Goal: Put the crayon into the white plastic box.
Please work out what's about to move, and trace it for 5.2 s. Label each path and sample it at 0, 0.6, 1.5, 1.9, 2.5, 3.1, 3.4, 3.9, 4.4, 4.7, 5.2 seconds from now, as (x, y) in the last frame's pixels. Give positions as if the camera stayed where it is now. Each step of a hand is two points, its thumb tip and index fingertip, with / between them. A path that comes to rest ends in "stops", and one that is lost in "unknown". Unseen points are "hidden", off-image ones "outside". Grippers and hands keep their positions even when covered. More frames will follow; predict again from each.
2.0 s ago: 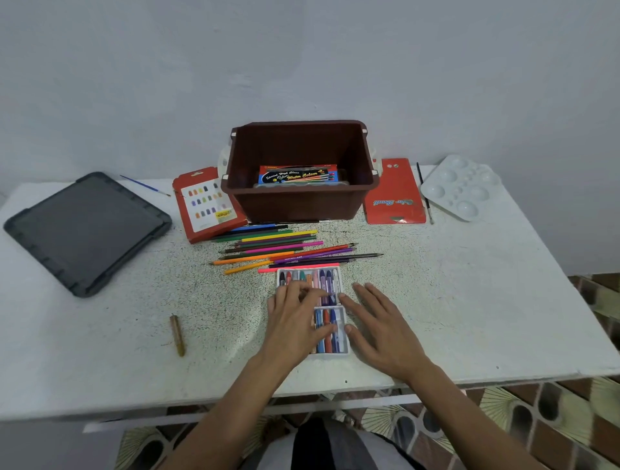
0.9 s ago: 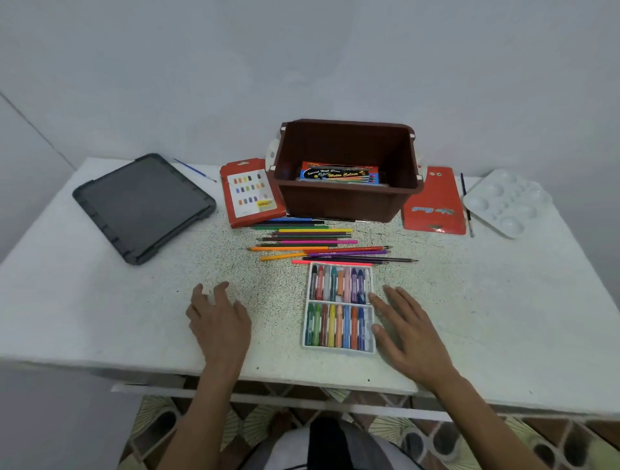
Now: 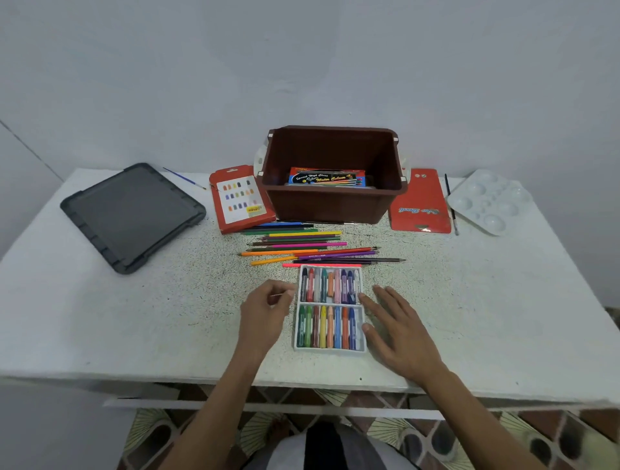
olive-brown crayon: (279, 296) (342, 312) (357, 307) (361, 328) (358, 339) stops
left hand: (292, 290)/(295, 288) (344, 315)/(343, 310) (355, 302)/(360, 289) (363, 320)/(362, 304) (360, 320)/(352, 285) (324, 320)/(324, 282) (318, 317)/(322, 282) (315, 316)/(317, 278) (318, 315)/(319, 278) (318, 316)/(319, 278) (309, 316)/(313, 280)
right hand: (366, 324)/(364, 293) (366, 324)/(364, 292) (368, 322)/(368, 297) (368, 322)/(368, 298) (367, 323)/(367, 298) (352, 320)/(352, 287) (351, 318)/(351, 286) (345, 315)/(341, 281) (335, 311)/(335, 277) (335, 310)/(337, 275) (339, 317)/(333, 289)

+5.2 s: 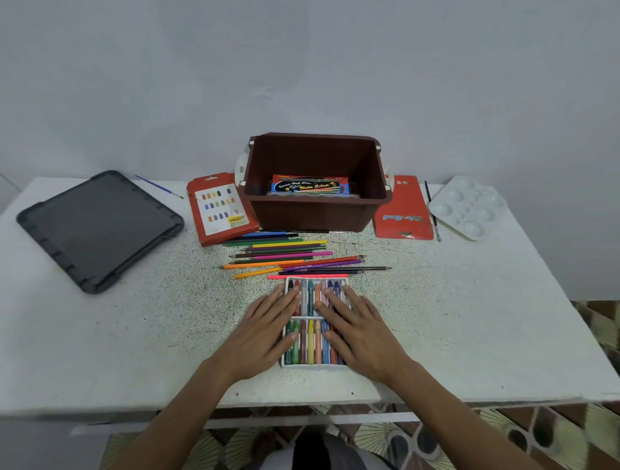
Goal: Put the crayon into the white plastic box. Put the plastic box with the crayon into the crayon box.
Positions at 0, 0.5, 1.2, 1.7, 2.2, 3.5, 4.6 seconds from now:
oil pastels cardboard box: (221, 208) (221, 208) (221, 208) (221, 208) (216, 207) (304, 290) (305, 289)
left hand: (298, 331)/(300, 293) (300, 334)/(301, 294) (309, 333)/(311, 294) (219, 258)/(215, 240) (195, 229)/(186, 225) (248, 297)/(252, 284) (302, 292)/(277, 244)
right hand: (328, 330)/(321, 302) (317, 338)/(314, 303) (320, 331)/(317, 296) (264, 270)/(267, 244) (232, 225)/(244, 218) (356, 273)/(350, 276) (347, 299)/(335, 296)

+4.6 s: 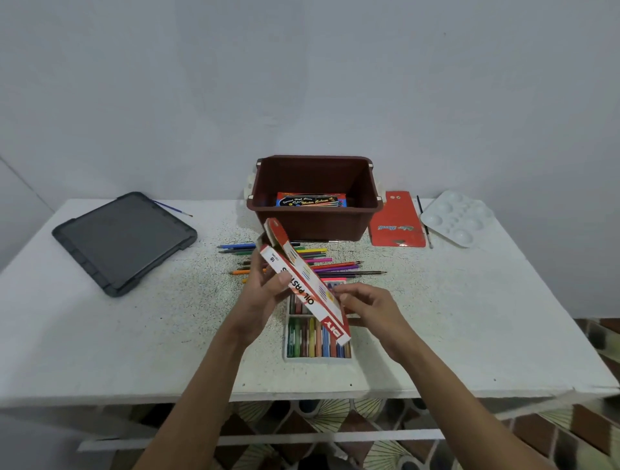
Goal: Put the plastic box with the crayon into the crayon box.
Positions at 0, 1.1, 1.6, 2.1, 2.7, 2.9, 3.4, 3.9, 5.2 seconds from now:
white plastic crayon tray: (317, 321) (317, 321) (317, 321) (317, 321) (318, 317) (318, 317) (322, 320) (351, 331) (357, 327)
oil pastels cardboard box: (305, 286) (293, 303) (292, 300) (282, 302) (237, 307) (225, 312) (221, 318) (242, 323) (273, 321)
left hand: (301, 278)/(281, 245) (321, 337)/(323, 261) (319, 335)/(320, 262) (311, 337)/(322, 273) (265, 338)/(264, 284) (252, 342)/(251, 290) (247, 348)/(246, 297) (266, 354)/(268, 303) (299, 353)/(306, 307)
right hand: (343, 292)/(332, 290) (343, 293)/(333, 295) (334, 290)/(337, 294) (336, 294)/(322, 295) (338, 309)/(311, 294) (351, 315)/(298, 304) (341, 318)/(280, 325) (377, 348)/(312, 314) (352, 357)/(328, 303)

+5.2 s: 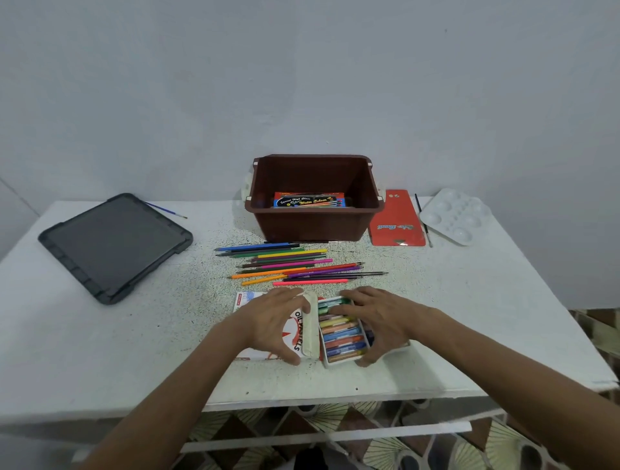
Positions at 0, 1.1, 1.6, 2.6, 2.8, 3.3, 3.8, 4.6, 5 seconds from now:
white plastic crayon tray: (360, 329) (356, 324) (355, 326) (343, 328) (344, 330) (341, 331) (335, 329) hidden hidden
oil pastels cardboard box: (275, 327) (276, 326) (275, 326) (280, 326) (280, 326) (288, 327) stops
left hand: (304, 358)/(308, 311) (306, 358)/(309, 310) (304, 360)/(309, 312) (310, 359)/(316, 309) (308, 362)/(316, 310) (314, 363)/(322, 311) (315, 362)/(322, 310) (316, 361)/(326, 308) (316, 361)/(324, 299)
right hand: (357, 360)/(331, 306) (344, 355)/(327, 303) (344, 358)/(326, 308) (328, 364)/(328, 312) (341, 326)/(349, 303) (348, 318)/(344, 308) (342, 315)/(334, 299) (339, 307)/(332, 283) (340, 304)/(335, 290)

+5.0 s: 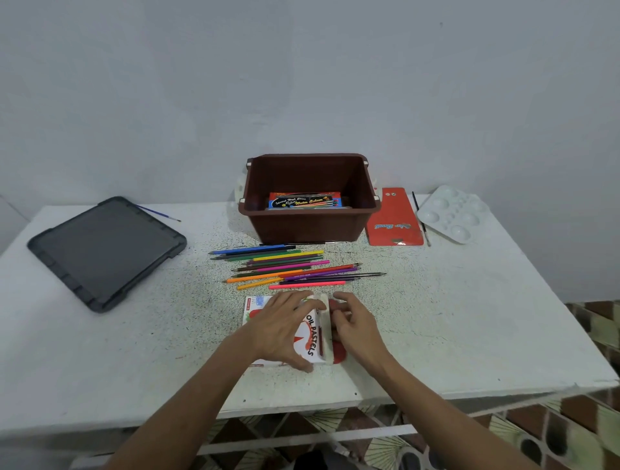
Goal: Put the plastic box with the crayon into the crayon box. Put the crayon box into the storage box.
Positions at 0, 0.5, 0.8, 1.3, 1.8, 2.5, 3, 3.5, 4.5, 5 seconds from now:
oil pastels cardboard box: (289, 330) (293, 327) (293, 328) (293, 329) (293, 327) (294, 323) (308, 295) (315, 214) (308, 206) (316, 197)
left hand: (314, 366)/(322, 303) (317, 363)/(319, 290) (317, 362)/(319, 289) (317, 364)/(321, 291) (281, 311)/(266, 295) (275, 317)/(252, 306) (284, 281)/(272, 272) (289, 191)/(283, 189) (302, 193)/(288, 192) (308, 177)/(309, 173)
right hand: (337, 307)/(332, 293) (341, 314)/(348, 309) (336, 318)/(338, 321) (334, 325)/(330, 328) (329, 313)/(327, 314) (327, 319)/(326, 325) (342, 279)/(340, 280) (355, 193)/(350, 194) (324, 189)/(329, 189) (337, 169)/(332, 166)

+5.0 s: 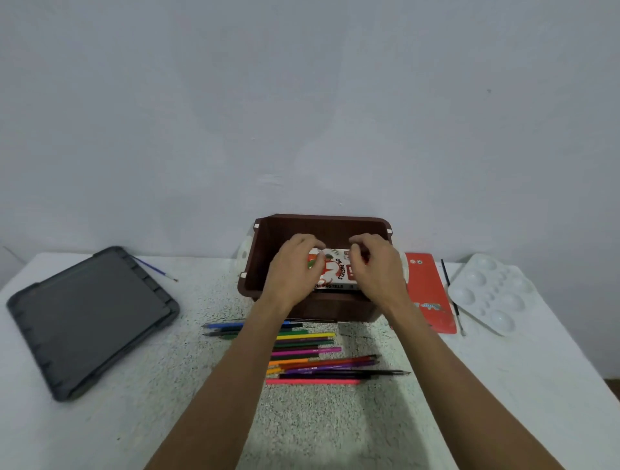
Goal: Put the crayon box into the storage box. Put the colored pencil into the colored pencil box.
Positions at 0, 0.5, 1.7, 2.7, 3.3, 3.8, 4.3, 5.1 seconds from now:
red colored pencil box: (426, 293) (426, 293) (433, 327) outside (295, 442) (328, 418) (317, 442) (292, 445)
left hand: (321, 252)/(322, 246) (390, 304)/(398, 302) (416, 345)/(420, 344) (277, 444)/(297, 436) (271, 462)/(277, 411) outside/(308, 370) outside/(323, 396) outside/(281, 435)
right hand: (356, 246)/(350, 240) (450, 281)/(440, 275) (478, 352)/(473, 360) outside/(406, 451) outside outside (397, 422)/(369, 424) (368, 425)/(364, 414)

